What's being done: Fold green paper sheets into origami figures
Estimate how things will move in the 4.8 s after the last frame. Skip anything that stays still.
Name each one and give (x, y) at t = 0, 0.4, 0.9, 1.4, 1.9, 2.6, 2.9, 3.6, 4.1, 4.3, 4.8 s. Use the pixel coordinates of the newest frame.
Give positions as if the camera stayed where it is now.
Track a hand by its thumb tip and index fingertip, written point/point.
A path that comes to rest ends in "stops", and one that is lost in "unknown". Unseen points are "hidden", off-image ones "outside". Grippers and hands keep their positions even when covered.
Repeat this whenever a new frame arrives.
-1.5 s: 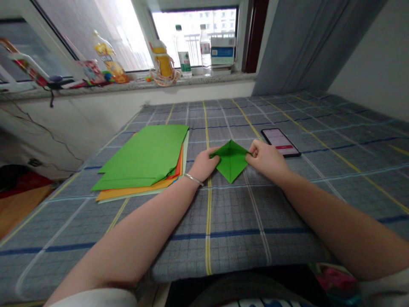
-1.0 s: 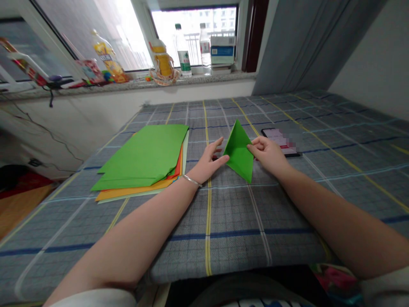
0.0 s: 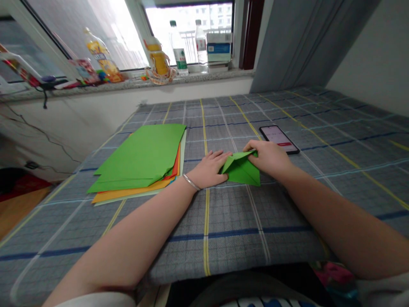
folded green origami paper: (242, 168) (234, 159) (232, 154) (232, 163) (231, 162) (231, 163) (232, 163) (231, 163) (231, 164) (231, 167) (231, 169)
left hand: (227, 175)/(233, 156) (220, 151)/(224, 149) (219, 154)/(224, 152) (214, 159)/(222, 149) (215, 162)/(223, 151) (214, 163)/(222, 154) (219, 164)/(220, 154) (229, 168)/(221, 152) (219, 157)/(223, 148) (218, 157)/(223, 152) (222, 163)/(222, 156)
right hand: (251, 155)/(245, 153) (244, 152)/(244, 152) (241, 149)/(241, 147) (252, 157)/(249, 156) (244, 162)/(240, 158) (243, 164)/(244, 168) (244, 165)/(243, 168) (233, 172)/(236, 162) (232, 174)/(229, 159) (232, 170)/(229, 161) (229, 166)/(228, 155)

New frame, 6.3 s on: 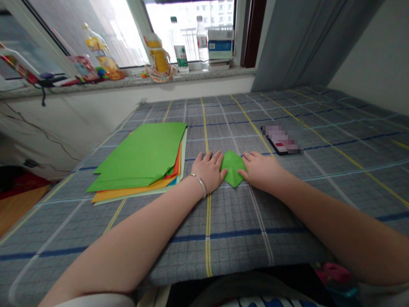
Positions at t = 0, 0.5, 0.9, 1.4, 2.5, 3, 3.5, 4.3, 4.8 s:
folded green origami paper: (233, 168) (232, 167) (233, 167) (234, 167) (237, 167) (225, 152) (226, 149) (227, 142) (232, 138)
left hand: (227, 169)/(224, 155) (223, 173)/(215, 166) (230, 173)/(217, 165) (232, 167)/(223, 155) (231, 159)/(233, 156) (219, 144)/(215, 142) (207, 141)/(206, 144) (208, 144)/(206, 145) (232, 156)/(231, 159)
right hand: (238, 171)/(242, 161) (242, 172)/(252, 170) (230, 179)/(242, 159) (231, 171)/(239, 156) (235, 151)/(235, 147) (229, 160)/(228, 155) (236, 153)/(240, 158) (239, 143)/(239, 146) (237, 147)/(242, 149)

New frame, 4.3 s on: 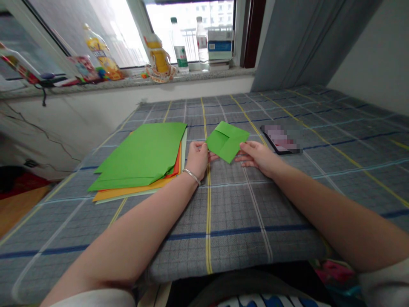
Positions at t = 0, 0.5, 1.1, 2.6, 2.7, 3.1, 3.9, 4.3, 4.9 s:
folded green origami paper: (227, 142) (232, 137) (230, 138) (239, 166) (236, 166) (235, 157) (235, 164) (235, 167) (236, 168)
left hand: (208, 144)/(206, 144) (232, 156)/(231, 158) (229, 154)/(228, 165) unknown
right hand: (239, 142)/(239, 145) (237, 147)/(241, 148) (233, 155)/(240, 158) (235, 146)/(238, 153) (236, 142)/(238, 154) (243, 139)/(243, 149) (239, 165)/(241, 152) (234, 159)/(235, 154) (230, 169)/(230, 152)

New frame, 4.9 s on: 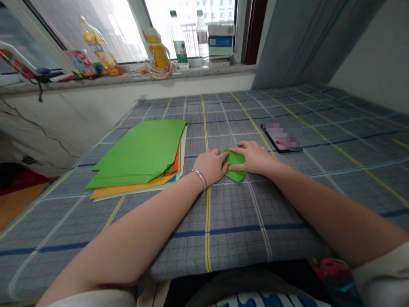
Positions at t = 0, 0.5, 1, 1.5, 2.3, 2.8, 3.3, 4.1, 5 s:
left hand: (228, 163)/(227, 154) (231, 167)/(228, 154) (237, 180)/(236, 156) (236, 172)/(231, 153) (222, 159)/(229, 154) (234, 182)/(238, 161) (233, 174)/(235, 167) (229, 166)/(223, 170) (221, 167)/(218, 169)
right hand: (229, 167)/(229, 150) (231, 178)/(232, 149) (238, 188)/(233, 151) (237, 169)/(233, 153) (250, 154)/(239, 147) (244, 174)/(236, 164) unknown

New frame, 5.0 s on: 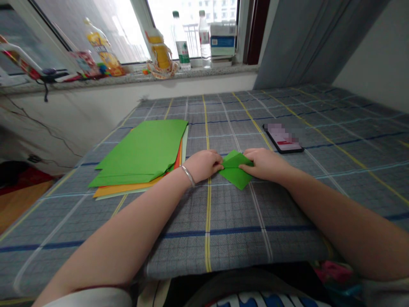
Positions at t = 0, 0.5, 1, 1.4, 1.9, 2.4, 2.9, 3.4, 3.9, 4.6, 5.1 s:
left hand: (222, 167)/(219, 169) (215, 166)/(213, 170) (217, 163)/(214, 167) (221, 162)/(214, 164) (220, 161)/(216, 163) (230, 164)/(225, 158) (227, 161)/(227, 158) (230, 155)/(232, 155) (230, 154)/(231, 158) (229, 153)/(230, 158) (238, 161)/(232, 158)
right hand: (240, 166)/(245, 169) (238, 164)/(243, 168) (237, 159)/(242, 161) (237, 158)/(242, 159) (238, 158)/(239, 153) (241, 158)/(242, 155) (242, 153)/(240, 150) (241, 149)/(237, 144) (239, 149)/(237, 146) (237, 150)/(243, 154) (238, 151)/(244, 155)

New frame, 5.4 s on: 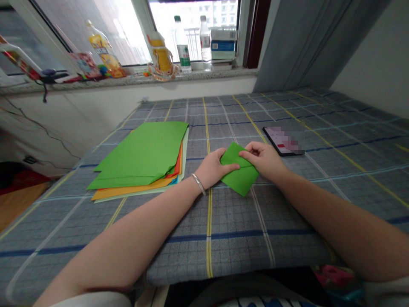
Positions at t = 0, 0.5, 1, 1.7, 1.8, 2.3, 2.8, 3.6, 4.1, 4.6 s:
left hand: (240, 166)/(234, 160) (239, 168)/(235, 159) (233, 164)/(235, 168) (222, 170)/(214, 180) (221, 165)/(212, 173) (233, 168)/(236, 154) (231, 167)/(236, 155) (218, 169)/(229, 159) (214, 171)/(226, 162) (229, 168)/(228, 163)
right hand: (239, 154)/(245, 158) (238, 154)/(246, 158) (243, 148)/(250, 153) (237, 154)/(242, 159) (236, 155)/(241, 160) (235, 160)/(239, 157) (239, 166)/(238, 143) (254, 165)/(247, 145) (257, 164)/(242, 153) (240, 164)/(242, 160)

